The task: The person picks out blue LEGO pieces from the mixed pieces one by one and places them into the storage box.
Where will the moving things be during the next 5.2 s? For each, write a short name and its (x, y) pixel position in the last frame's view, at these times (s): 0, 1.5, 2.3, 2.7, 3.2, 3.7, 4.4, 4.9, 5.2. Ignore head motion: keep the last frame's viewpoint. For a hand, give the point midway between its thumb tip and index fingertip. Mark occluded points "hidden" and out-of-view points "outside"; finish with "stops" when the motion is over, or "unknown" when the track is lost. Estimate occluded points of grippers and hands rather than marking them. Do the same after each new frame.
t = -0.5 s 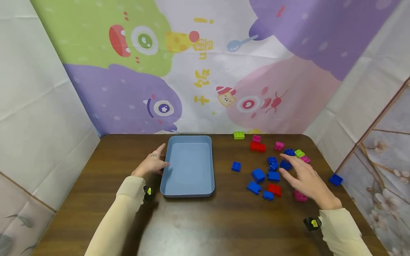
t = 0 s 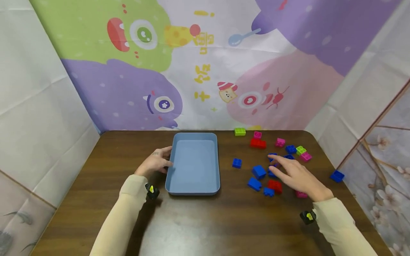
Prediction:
light blue storage tray: (193, 163) (201, 168) (205, 167) stops
small square blue brick: (237, 163) (237, 164) (229, 155) (218, 163) (219, 166) stops
left hand: (173, 154) (179, 159) (181, 158) (179, 158) (181, 157) (183, 156) stops
right hand: (263, 161) (230, 163) (224, 155) (213, 162) (213, 166) (216, 167) (220, 159) (250, 164) (251, 169)

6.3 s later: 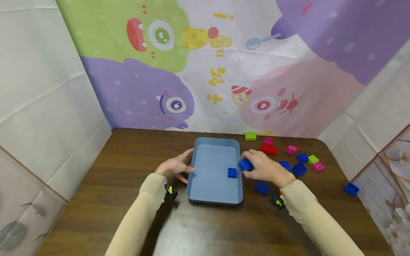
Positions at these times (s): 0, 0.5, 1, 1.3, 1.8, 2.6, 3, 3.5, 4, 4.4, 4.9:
tall blue brick: (245, 165) (232, 184) (232, 185) (232, 184) (232, 185) (233, 179) stops
rectangular blue brick: (262, 188) (262, 188) (262, 188) (262, 188) (262, 188) (262, 188) (262, 188) (257, 182) (237, 185) (233, 193) (232, 194)
right hand: (238, 165) (225, 182) (227, 184) (227, 182) (226, 183) (251, 180) (252, 186) (247, 180) (231, 185) (226, 192) (225, 192)

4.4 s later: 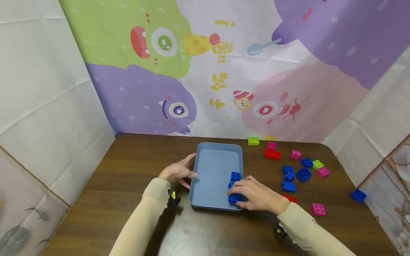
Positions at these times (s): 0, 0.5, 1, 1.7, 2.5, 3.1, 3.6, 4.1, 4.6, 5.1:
small narrow blue brick: (283, 207) (283, 207) (283, 207) (283, 207) (283, 207) (284, 205) (264, 192) (235, 190) (220, 193) (218, 194)
right hand: (228, 197) (228, 197) (228, 197) (266, 179) (273, 200) (271, 202) (255, 191) (227, 190) (213, 194) (212, 194)

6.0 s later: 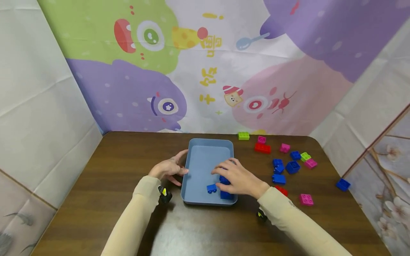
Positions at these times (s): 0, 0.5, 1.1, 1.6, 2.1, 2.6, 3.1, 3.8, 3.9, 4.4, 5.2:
rectangular blue brick: (279, 179) (279, 179) (279, 179) (277, 177) (273, 174) (266, 172) (248, 163) (220, 166) (215, 170) (213, 179) (214, 177)
right hand: (212, 177) (238, 167) (265, 174) (266, 175) (264, 173) (257, 171) (240, 163) (214, 165) (210, 169) (207, 179) (226, 169)

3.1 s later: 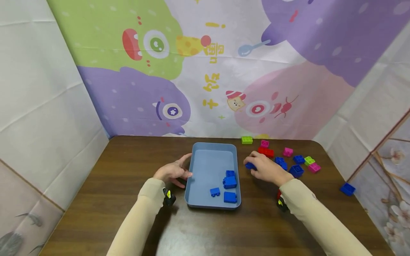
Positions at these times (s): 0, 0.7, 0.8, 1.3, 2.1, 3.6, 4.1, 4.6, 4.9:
rectangular blue brick: (250, 166) (223, 169) (218, 173) (216, 182) stops
large square blue brick: (297, 171) (297, 171) (297, 171) (297, 171) (297, 171) (295, 170) (294, 170) (286, 162) (268, 159)
right hand: (243, 166) (217, 168) (213, 172) (210, 181) (229, 172) (284, 167) (284, 169) (275, 160) (257, 158)

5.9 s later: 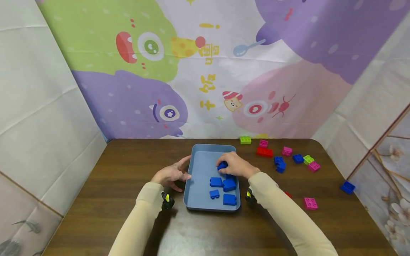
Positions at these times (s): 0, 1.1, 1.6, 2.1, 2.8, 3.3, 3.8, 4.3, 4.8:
right hand: (215, 167) (213, 170) (217, 167) (251, 158) (313, 167) (316, 173) (321, 178) (324, 180) (316, 180)

